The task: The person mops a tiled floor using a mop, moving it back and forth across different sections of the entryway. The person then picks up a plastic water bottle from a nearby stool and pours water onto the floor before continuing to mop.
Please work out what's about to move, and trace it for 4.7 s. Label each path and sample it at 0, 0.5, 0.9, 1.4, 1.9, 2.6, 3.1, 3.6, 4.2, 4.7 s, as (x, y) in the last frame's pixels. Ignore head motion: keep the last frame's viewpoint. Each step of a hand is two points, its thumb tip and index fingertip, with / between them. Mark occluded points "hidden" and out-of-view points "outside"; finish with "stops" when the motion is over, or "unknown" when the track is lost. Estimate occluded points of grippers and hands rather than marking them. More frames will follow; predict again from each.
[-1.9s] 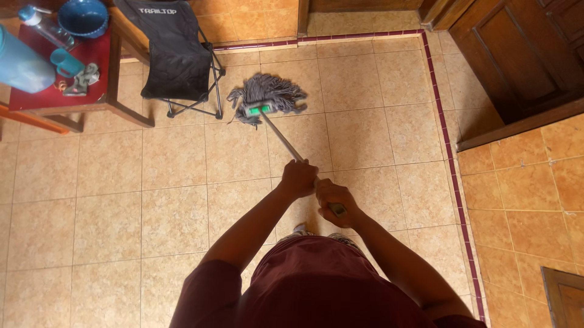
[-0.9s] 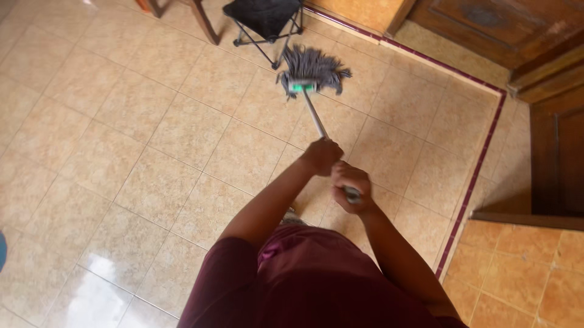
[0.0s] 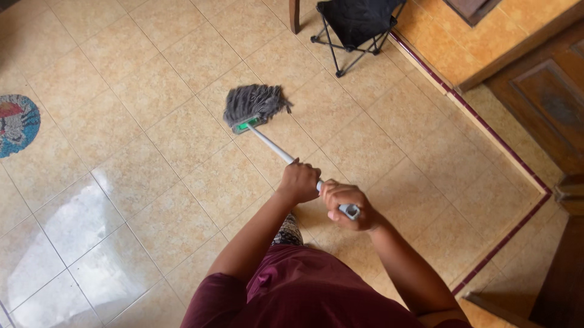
string mop with grey head and white handle: (267, 141) (228, 102) (166, 49) (103, 8) (75, 3) outside outside outside outside outside
left hand: (319, 184)/(310, 185) (276, 150)/(274, 146) (227, 88)/(224, 87) (179, 46)/(177, 44) (153, 37)/(149, 37) (118, 32)/(110, 30) (87, 23)/(81, 25) (53, 4)/(52, 4) outside outside
right hand: (332, 216)/(344, 214) (276, 165)/(280, 167) (214, 83)/(220, 85) (162, 12)/(163, 10) (144, 8)/(147, 2) outside outside outside outside outside

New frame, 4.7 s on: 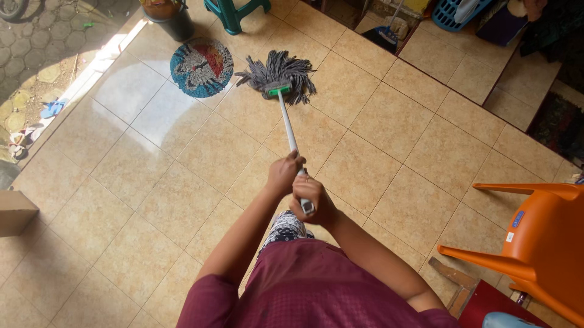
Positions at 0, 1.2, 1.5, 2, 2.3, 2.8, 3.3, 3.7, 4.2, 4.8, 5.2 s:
string mop with grey head and white handle: (287, 119) (317, 10) (328, 9) outside outside (350, 38) (342, 78) (286, 114) (253, 97) (233, 70) (226, 43)
left hand: (302, 169)/(301, 163) (334, 62)/(331, 58) (348, 63)/(343, 61) (407, 39)/(399, 40) (397, 43)/(392, 42) (376, 52)/(370, 57) (368, 78)/(363, 84) (317, 114)/(310, 121) (289, 104)/(283, 105) (275, 78)/(271, 80) (274, 32)/(266, 28)
right hand: (297, 197)/(303, 199) (331, 47)/(337, 49) (352, 46)/(361, 44) (434, 19)/(444, 16) (439, 16)/(450, 11) (447, 10)/(452, 0) (434, 34)/(435, 24) (368, 89)/(373, 81) (328, 72)/(331, 66) (304, 33)/(307, 26) (280, 5)/outside

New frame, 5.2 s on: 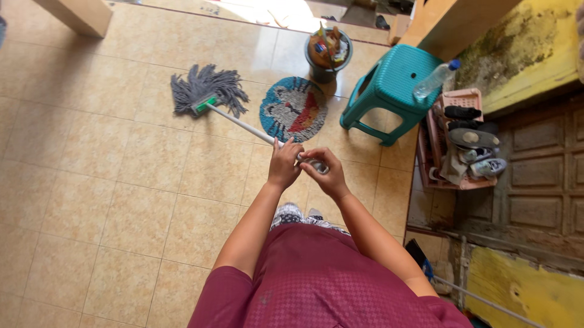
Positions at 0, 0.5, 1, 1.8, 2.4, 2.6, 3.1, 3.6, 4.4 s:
string mop with grey head and white handle: (237, 121) (252, 105) (281, 79) (330, 79) (296, 121) (282, 149) (230, 188) (230, 207) (238, 235)
clear plastic water bottle with blue cap: (434, 80) (434, 80) (434, 80) (407, 87) (346, 84) (306, 91) (222, 125) (212, 166) (277, 180)
left hand: (302, 161)/(301, 151) (346, 134)/(349, 126) (366, 107)/(378, 93) (411, 100)/(398, 61) (336, 123)/(316, 105) (323, 161)/(315, 147) (271, 202)/(258, 193) (263, 222)/(251, 215) (298, 262)/(293, 260)
right hand: (302, 168)/(308, 158) (373, 124)/(368, 121) (395, 109)/(404, 105) (400, 74)/(402, 67) (348, 80)/(337, 86) (301, 80)/(304, 85) (218, 124)/(224, 121) (211, 168)/(213, 160) (272, 178)/(273, 174)

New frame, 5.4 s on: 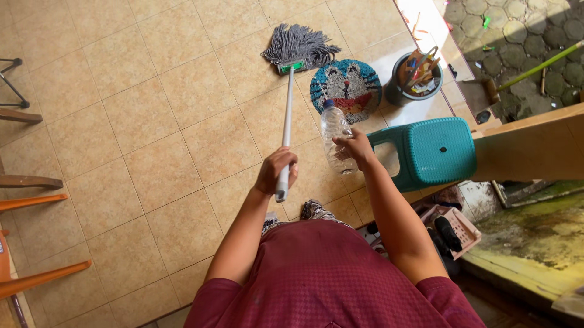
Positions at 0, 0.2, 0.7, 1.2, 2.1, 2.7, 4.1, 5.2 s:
string mop with grey head and white handle: (289, 105) (281, 112) (287, 114) (349, 119) (395, 110) (382, 116) (268, 72) outside
clear plastic water bottle with blue cap: (338, 138) (329, 164) (340, 197) (422, 194) (440, 174) (455, 161) stops
left hand: (295, 167)/(294, 164) (276, 173)/(275, 171) (297, 187)/(292, 182) (378, 197)/(378, 186) (440, 190)/(450, 184) (426, 195)/(428, 188) (308, 123)/(304, 117) (279, 40)/(276, 37)
right hand: (335, 138)/(339, 135) (326, 164)/(332, 160) (335, 197)/(343, 192) (411, 199)/(421, 192) (426, 175)/(441, 174) (443, 225)/(463, 200) (296, 135)/(304, 147) (264, 13)/(270, 20)

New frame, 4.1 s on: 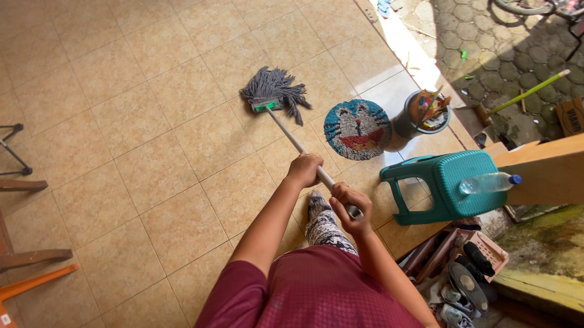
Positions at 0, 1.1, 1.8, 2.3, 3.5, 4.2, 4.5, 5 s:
string mop with grey head and white handle: (285, 130) (249, 42) (237, 14) outside outside outside outside outside
left hand: (324, 173)/(319, 168) (282, 93)/(278, 90) (274, 67)/(272, 57) (250, 23)/(249, 25) outside outside outside outside
right hand: (331, 197)/(340, 209) (275, 75)/(282, 80) (266, 49)/(273, 54) (231, 16)/(238, 19) outside outside outside outside

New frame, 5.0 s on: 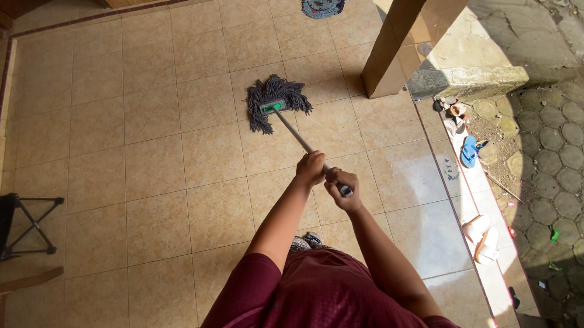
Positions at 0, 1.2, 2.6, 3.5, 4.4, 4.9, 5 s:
string mop with grey head and white handle: (293, 130) (227, 25) outside outside outside outside outside
left hand: (325, 167)/(322, 164) (259, 70)/(256, 70) (229, 25)/(229, 22) outside outside outside outside
right hand: (326, 181)/(333, 186) (240, 56)/(243, 60) (198, 6)/(204, 8) outside outside outside outside

